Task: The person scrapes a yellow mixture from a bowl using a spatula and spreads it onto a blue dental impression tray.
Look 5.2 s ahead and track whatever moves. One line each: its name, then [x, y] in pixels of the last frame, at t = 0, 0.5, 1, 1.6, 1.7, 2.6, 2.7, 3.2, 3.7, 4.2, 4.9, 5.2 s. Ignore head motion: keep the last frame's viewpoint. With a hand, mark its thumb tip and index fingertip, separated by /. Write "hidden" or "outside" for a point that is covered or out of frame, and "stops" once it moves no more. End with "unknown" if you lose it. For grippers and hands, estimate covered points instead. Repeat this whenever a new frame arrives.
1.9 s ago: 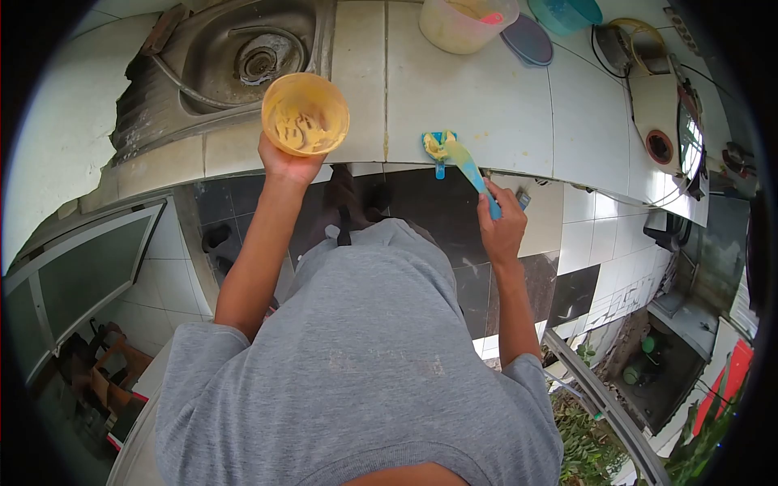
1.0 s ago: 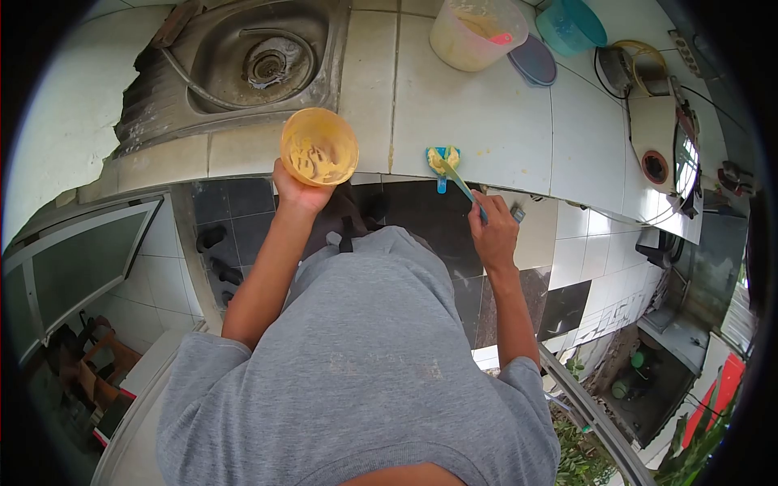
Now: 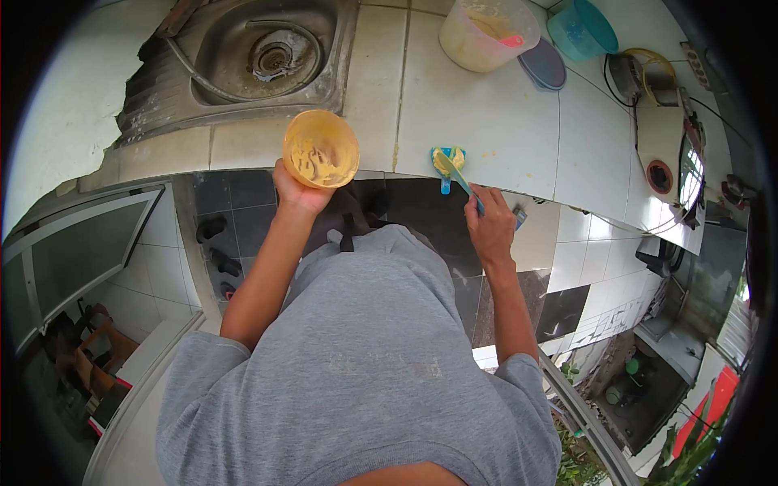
orange mixing bowl: [321, 149] [317, 151] [312, 150] [310, 150] [310, 151] [313, 150] [313, 150] [315, 151] [330, 147] [364, 128] [376, 122] [381, 123]
blue plastic spatula: [462, 182] [461, 182] [460, 180] [460, 175] [461, 174] [461, 169] [459, 168] [466, 184] [448, 176] [391, 188] [389, 163] [396, 148]
left hand: [290, 146]/[311, 131] [286, 155]/[307, 134] [283, 154]/[303, 132] [279, 148]/[299, 133] [279, 148]/[299, 133] [282, 148]/[301, 132] [282, 154]/[303, 133] [284, 148]/[305, 133] [294, 132]/[321, 116] [318, 99]/[357, 89] [331, 88]/[380, 79] [330, 81]/[397, 72]
right hand: [474, 199]/[474, 185] [475, 198]/[474, 186] [479, 196]/[477, 184] [475, 192]/[474, 180] [476, 191]/[474, 178] [476, 185]/[475, 173] [475, 185]/[473, 173] [480, 201]/[479, 188] [460, 198]/[461, 182] [413, 198]/[405, 192] [420, 196]/[410, 167] [432, 189]/[418, 156]

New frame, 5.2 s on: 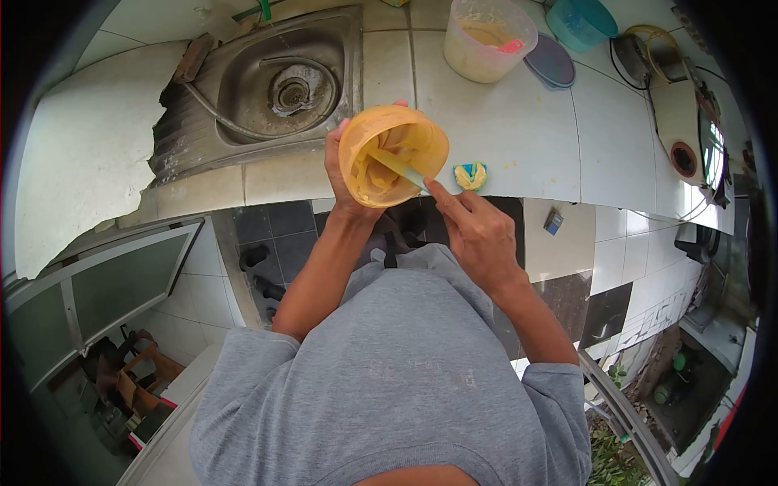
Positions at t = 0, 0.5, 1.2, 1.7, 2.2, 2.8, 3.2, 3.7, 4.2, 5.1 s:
orange mixing bowl: [393, 154] [391, 146] [441, 153] [374, 93] [335, 107] [328, 110] [349, 100] [369, 80] [374, 94] [365, 97]
blue plastic spatula: [411, 175] [446, 188] [459, 212] [488, 211] [481, 199] [483, 194] [455, 170] [461, 209] [486, 199] [487, 193]
left hand: [339, 121]/[400, 103] [345, 133]/[375, 115] [402, 108]/[432, 105] [344, 52]/[378, 53] [310, 71]/[339, 74] [301, 77]/[327, 79] [322, 76]/[352, 74] [342, 61]/[371, 59] [349, 74]/[378, 72] [341, 76]/[368, 77]
right hand: [451, 211]/[433, 181] [456, 217]/[454, 185] [489, 222]/[481, 200] [480, 231]/[491, 221] [477, 218]/[488, 208] [481, 215]/[491, 201] [457, 196]/[465, 172] [456, 236]/[464, 212] [488, 224]/[496, 206] [489, 217]/[496, 198]

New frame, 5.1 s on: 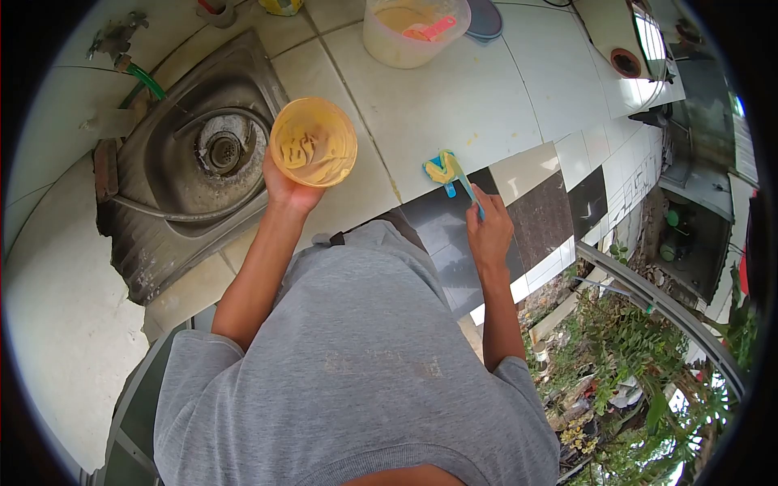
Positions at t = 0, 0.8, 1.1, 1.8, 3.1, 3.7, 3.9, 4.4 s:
orange mixing bowl: [314, 142] [310, 144] [309, 144] [307, 145] [332, 140] [350, 147] [347, 120] [348, 102]
blue plastic spatula: [466, 185] [467, 179] [464, 177] [470, 177] [438, 172] [359, 197] [351, 196] [388, 168]
right hand: [475, 205]/[476, 187] [477, 198]/[477, 179] [475, 196]/[474, 178] [479, 196]/[479, 177] [460, 199]/[458, 166] [371, 208]/[364, 191] [375, 216]/[352, 203] [404, 207]/[396, 181]

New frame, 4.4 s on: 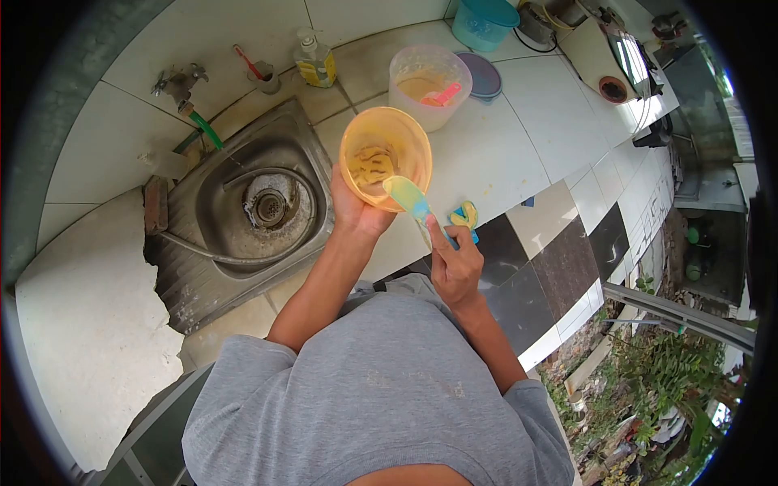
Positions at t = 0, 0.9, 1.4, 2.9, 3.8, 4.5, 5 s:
orange mixing bowl: [385, 158] [395, 175] [394, 175] [409, 189] [358, 207] [354, 209] [369, 202]
blue plastic spatula: [419, 209] [438, 226] [426, 180] [449, 227] [478, 240] [478, 239] [414, 231]
left hand: [346, 145]/[377, 134] [348, 155]/[382, 134] [341, 154]/[378, 139] [370, 156]/[406, 146] [327, 185]/[350, 173] [324, 188]/[346, 174] [340, 192]/[363, 181]
right hand: [434, 242]/[427, 216] [455, 238]/[449, 223] [462, 213]/[448, 190] [470, 246]/[468, 222] [478, 265]/[485, 249] [479, 262]/[486, 245] [428, 261]/[430, 237]

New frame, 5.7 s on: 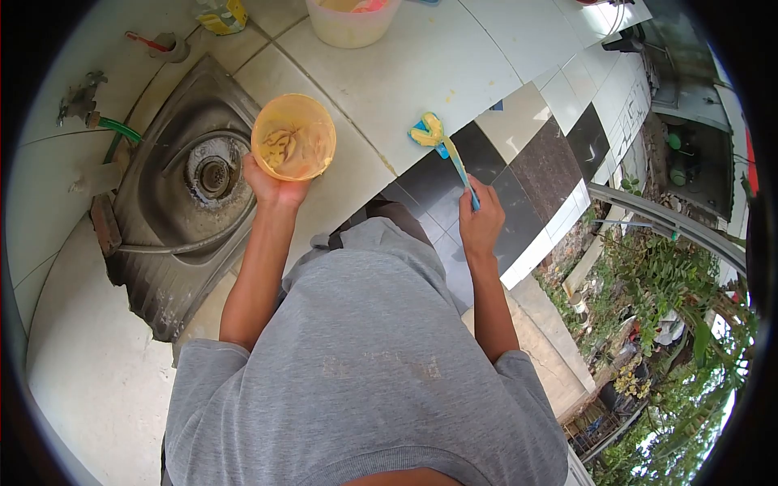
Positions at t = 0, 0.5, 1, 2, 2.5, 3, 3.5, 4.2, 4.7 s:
orange mixing bowl: [294, 137] [293, 144] [292, 145] [288, 146] [286, 146] [285, 145] [287, 145] [291, 139] [342, 132]
blue plastic spatula: [457, 166] [450, 164] [452, 159] [457, 152] [454, 150] [453, 147] [437, 147] [329, 172] [360, 154]
left hand: [258, 137]/[279, 118] [258, 142]/[280, 124] [257, 145]/[278, 126] [255, 148]/[274, 128] [254, 155]/[272, 128] [253, 150]/[271, 128] [248, 145]/[270, 123] [233, 129]/[277, 106] [292, 111]/[334, 91]
right hand: [470, 191]/[471, 176] [463, 188]/[464, 173] [465, 184]/[465, 168] [470, 175]/[470, 160] [468, 174]/[467, 158] [469, 169]/[467, 155] [453, 163]/[451, 151] [357, 191]/[344, 182] [407, 184]/[382, 158]

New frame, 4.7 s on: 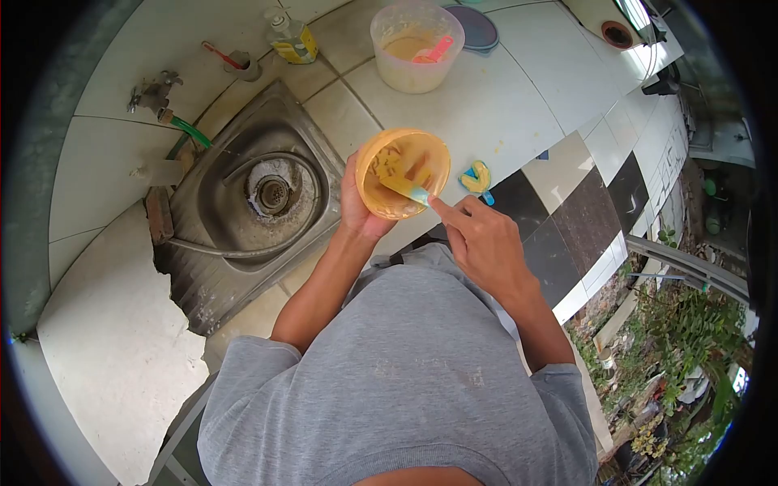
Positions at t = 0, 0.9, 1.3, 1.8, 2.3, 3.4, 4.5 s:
orange mixing bowl: [402, 173] [379, 166] [355, 135] [361, 118] [401, 138] [433, 140] [369, 219]
blue plastic spatula: [417, 194] [402, 177] [393, 198] [447, 200] [486, 203] [507, 200] [494, 194]
left hand: [361, 149]/[399, 135] [338, 138]/[374, 122] [310, 124]/[340, 97] [322, 114]/[347, 89] [341, 107]/[379, 86] [373, 116]/[406, 94] [329, 220]/[337, 200]
right hand: [454, 225]/[436, 200] [427, 194]/[426, 183] [415, 216]/[385, 225] [462, 231]/[461, 201] [502, 224]/[501, 194] [527, 221]/[523, 197] [508, 207]/[503, 192]

